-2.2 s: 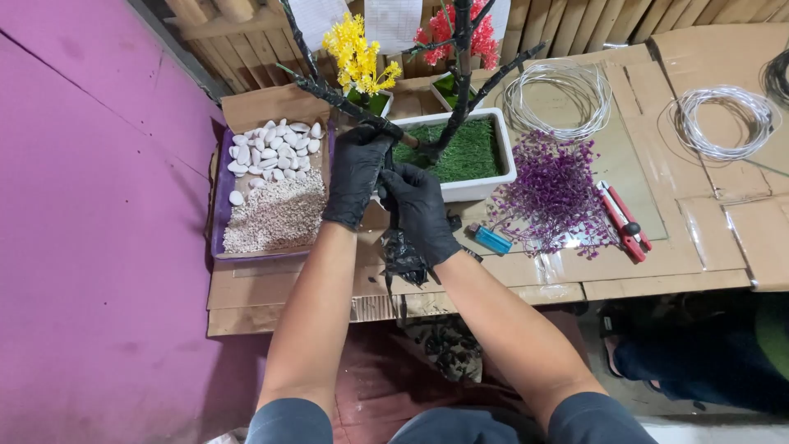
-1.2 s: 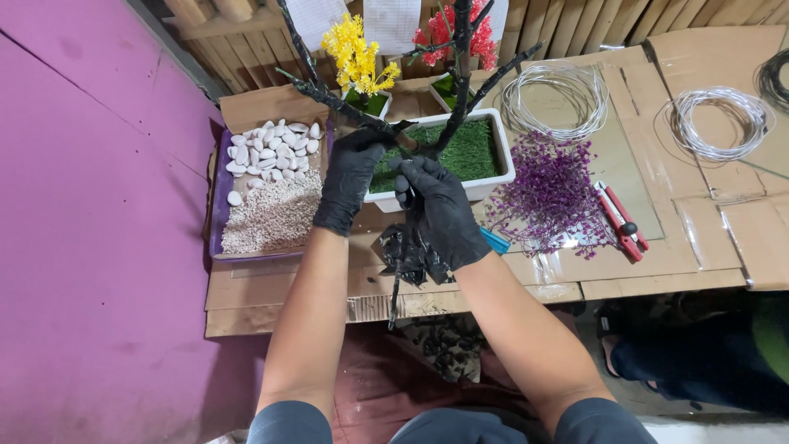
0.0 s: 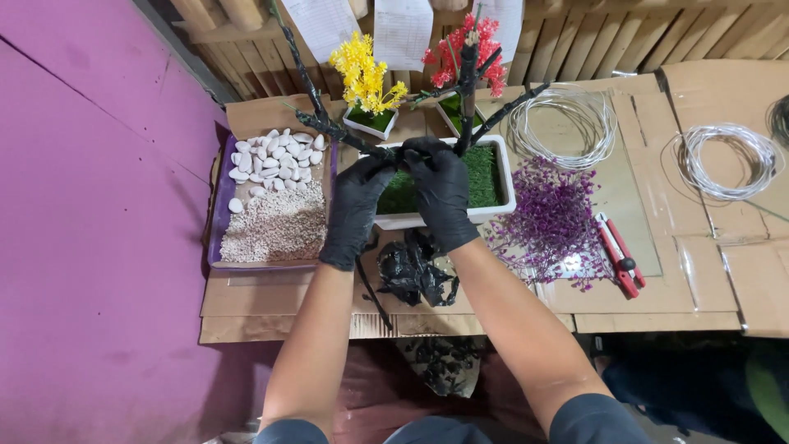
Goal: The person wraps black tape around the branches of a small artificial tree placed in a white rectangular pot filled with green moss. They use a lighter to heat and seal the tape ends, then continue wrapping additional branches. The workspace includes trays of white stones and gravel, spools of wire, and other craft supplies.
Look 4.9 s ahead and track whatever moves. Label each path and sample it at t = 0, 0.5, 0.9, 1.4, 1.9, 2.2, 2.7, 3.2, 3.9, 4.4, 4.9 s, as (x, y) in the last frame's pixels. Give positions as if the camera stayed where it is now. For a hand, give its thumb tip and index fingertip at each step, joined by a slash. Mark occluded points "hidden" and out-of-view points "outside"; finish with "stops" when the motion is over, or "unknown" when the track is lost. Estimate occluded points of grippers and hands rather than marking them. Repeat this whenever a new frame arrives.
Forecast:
long black plastic tape strip: (371, 242) (378, 289) (383, 294) (386, 286) (385, 287) (390, 296) (387, 301) (387, 299) (378, 282) (382, 297) (378, 310)
left hand: (399, 165)/(395, 155) (388, 163)/(386, 153) (402, 150)/(397, 155) (400, 145)/(398, 155) (405, 148)/(400, 160) (404, 153)/(402, 153) (402, 163)/(402, 160) (397, 170)/(399, 167) (385, 178)/(386, 181) (411, 181)/(400, 175) (409, 182)/(402, 176)
right hand: (406, 149)/(407, 140) (406, 149)/(411, 144) (407, 172)/(402, 161) (408, 159)/(401, 146) (404, 151)/(401, 146) (411, 154)/(408, 148) (411, 153)/(405, 151) (403, 168)/(400, 146) (402, 163)/(402, 145) (404, 159)/(409, 164) (402, 167)/(406, 166)

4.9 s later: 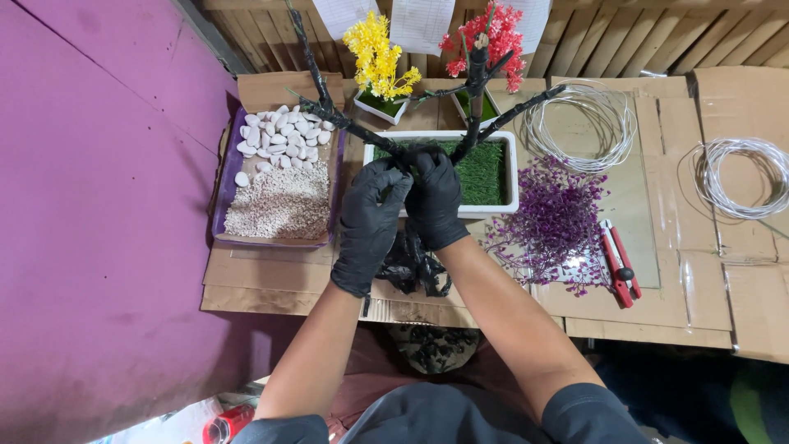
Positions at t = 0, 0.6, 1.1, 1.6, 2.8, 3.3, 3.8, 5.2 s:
long black plastic tape strip: (367, 302) (394, 229) (395, 226) (408, 204) (383, 270) (410, 228) (438, 234) (455, 193)
left hand: (409, 180)/(402, 172) (413, 183)/(406, 172) (376, 170)/(377, 159) (404, 153)/(394, 141) (408, 146)/(395, 141) (406, 147)/(394, 139) (410, 152)/(403, 144) (412, 154)/(403, 146)
right hand: (405, 161)/(409, 161) (400, 172)/(402, 152) (407, 168)/(406, 160) (429, 145)/(429, 140) (391, 222)/(408, 181) (412, 151)/(398, 124) (411, 133)/(394, 126) (395, 207)/(402, 192)

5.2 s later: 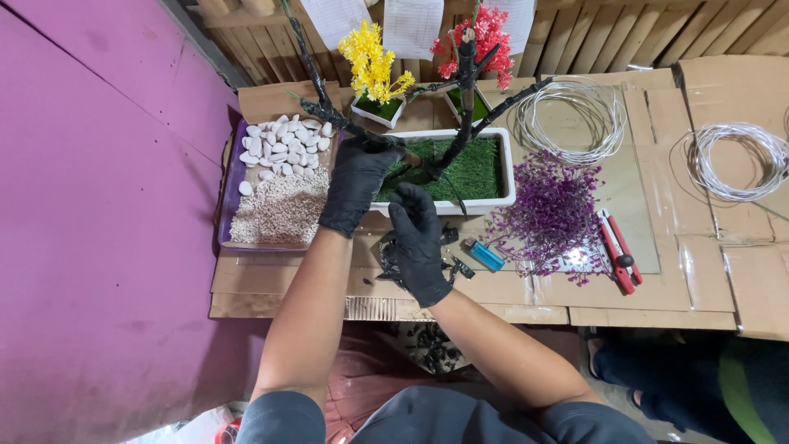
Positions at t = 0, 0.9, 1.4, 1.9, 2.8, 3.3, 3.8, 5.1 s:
long black plastic tape strip: (451, 187) (395, 201) (411, 204) (440, 216) (422, 129) (479, 173) (467, 184) (411, 149)
left hand: (408, 152)/(399, 145) (409, 150)/(399, 141) (417, 146)/(408, 138) (408, 154)/(399, 147) (402, 147)/(397, 147) (403, 148)/(396, 151) (403, 144)/(396, 147) (414, 140)/(399, 129)
right hand: (394, 202)/(400, 188) (392, 216)/(398, 198) (416, 215)/(402, 214) (454, 163)/(439, 153) (412, 154)/(422, 112) (458, 261)/(499, 218) (409, 187)/(424, 144) (412, 148)/(412, 139)

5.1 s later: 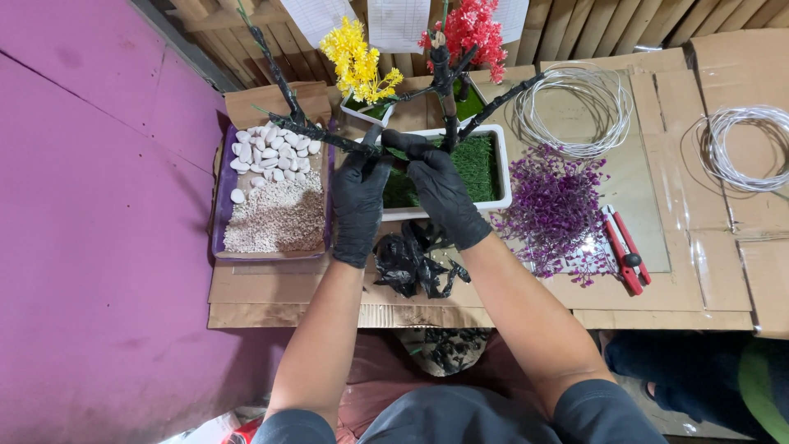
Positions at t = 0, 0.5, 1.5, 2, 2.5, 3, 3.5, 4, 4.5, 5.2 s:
long black plastic tape strip: (397, 157) (397, 158) (388, 152) (386, 160) (385, 164) (380, 162) (387, 174) (389, 180) (389, 177) (389, 191)
left hand: (398, 148)/(383, 135) (395, 152)/(381, 135) (389, 165)/(384, 144) (394, 157)/(384, 148) (391, 164)/(380, 153) (383, 160)/(369, 151) (391, 164)/(374, 152) (391, 159)/(378, 150) (387, 164)/(381, 161) (387, 179)/(381, 182)
right hand: (398, 155)/(398, 144) (406, 161)/(409, 155) (389, 137)/(390, 137) (377, 146)/(378, 139) (376, 152)/(376, 140) (378, 159)/(375, 141) (380, 165)/(374, 143) (388, 169)/(377, 143) (396, 164)/(389, 129) (383, 203)/(383, 198)

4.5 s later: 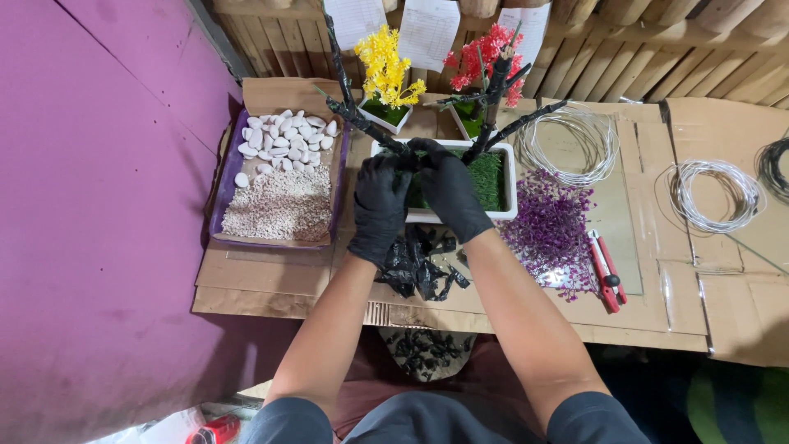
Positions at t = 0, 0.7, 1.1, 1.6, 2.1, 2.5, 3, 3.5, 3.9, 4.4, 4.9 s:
long black plastic tape strip: (412, 179) (412, 191) (409, 213) (406, 205) (415, 214) (437, 208) (437, 177) (484, 212) (497, 218) (420, 149) (418, 144)
left hand: (411, 166)/(405, 163) (411, 179)/(403, 183) (417, 197)/(415, 196) (406, 216)/(407, 216) (400, 225)/(404, 219) (424, 168)/(412, 149) (426, 161)/(414, 147) (427, 164)/(416, 150) (426, 162)/(410, 146) (430, 158)/(419, 151) (428, 160)/(416, 148)
right hand: (422, 167)/(420, 133) (406, 201)/(407, 196) (398, 240)/(400, 244) (440, 227)/(444, 207) (422, 207)/(413, 202) (456, 173)/(442, 166) (456, 161)/(449, 157) (449, 231)/(462, 192) (428, 184)/(432, 149) (424, 170)/(423, 145) (428, 157)/(427, 147)

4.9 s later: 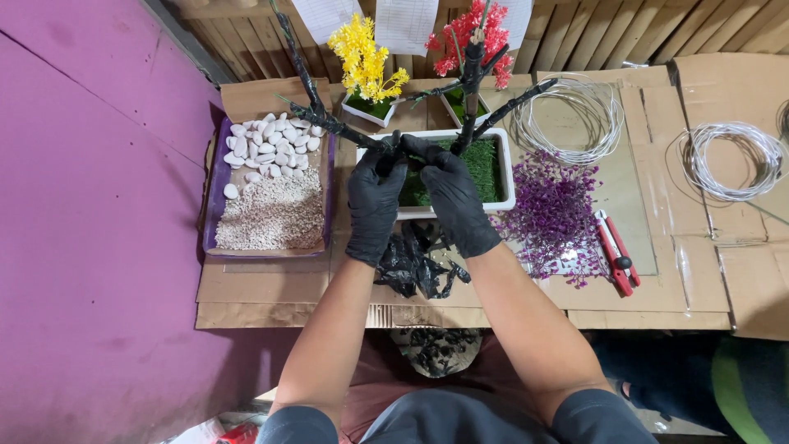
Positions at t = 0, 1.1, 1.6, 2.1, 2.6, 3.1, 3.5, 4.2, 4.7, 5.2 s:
long black plastic tape strip: (397, 142) (438, 214) (437, 215) (438, 217) (411, 177) (386, 194) (389, 217) (389, 234) (394, 233) (436, 225)
left hand: (409, 158)/(396, 146) (393, 146)/(404, 141) (404, 161)/(405, 146) (407, 141)/(399, 138) (398, 174)/(395, 164) (389, 207)/(384, 204) (386, 231)/(385, 238) (406, 264)/(392, 249) (369, 208)/(376, 198) (409, 166)/(404, 150)
right hand: (408, 155)/(407, 143) (420, 156)/(422, 155) (406, 148)/(398, 137) (405, 156)/(398, 138) (432, 216)/(431, 173) (424, 273)/(417, 244) (398, 223)/(399, 203) (397, 207)/(385, 210) (394, 222)/(390, 217) (440, 183)/(430, 170)

